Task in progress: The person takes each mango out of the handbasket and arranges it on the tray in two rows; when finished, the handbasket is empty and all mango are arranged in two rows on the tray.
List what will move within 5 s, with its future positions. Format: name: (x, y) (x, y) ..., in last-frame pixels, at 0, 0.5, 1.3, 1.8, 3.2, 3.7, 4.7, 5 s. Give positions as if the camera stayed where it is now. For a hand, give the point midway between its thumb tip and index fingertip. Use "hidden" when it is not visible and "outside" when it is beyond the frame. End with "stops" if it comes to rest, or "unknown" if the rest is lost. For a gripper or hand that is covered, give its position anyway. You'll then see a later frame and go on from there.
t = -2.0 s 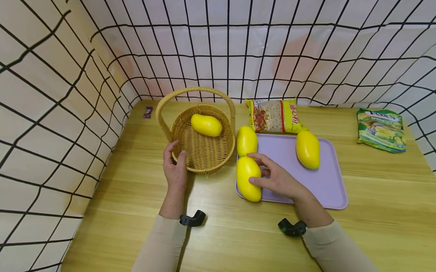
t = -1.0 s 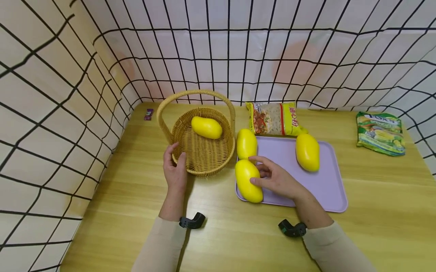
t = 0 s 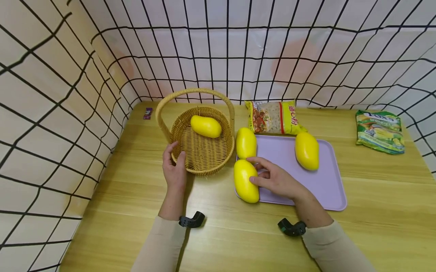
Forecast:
right hand: (251, 169) (251, 170) (221, 153) (200, 132) (201, 125) stops

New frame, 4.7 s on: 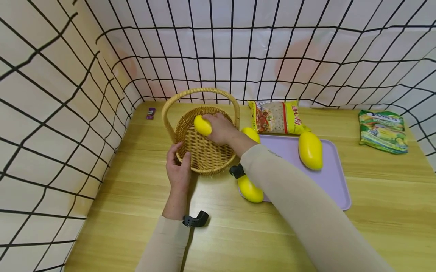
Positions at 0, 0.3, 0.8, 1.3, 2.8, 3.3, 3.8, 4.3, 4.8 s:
yellow mango: (207, 127) (205, 126) (200, 126) (208, 135) (292, 158) (303, 169) (308, 177) (314, 179) (313, 183)
right hand: (207, 126) (205, 125) (202, 126) (211, 135) (302, 143) (304, 151) (308, 162) (312, 165) (307, 169)

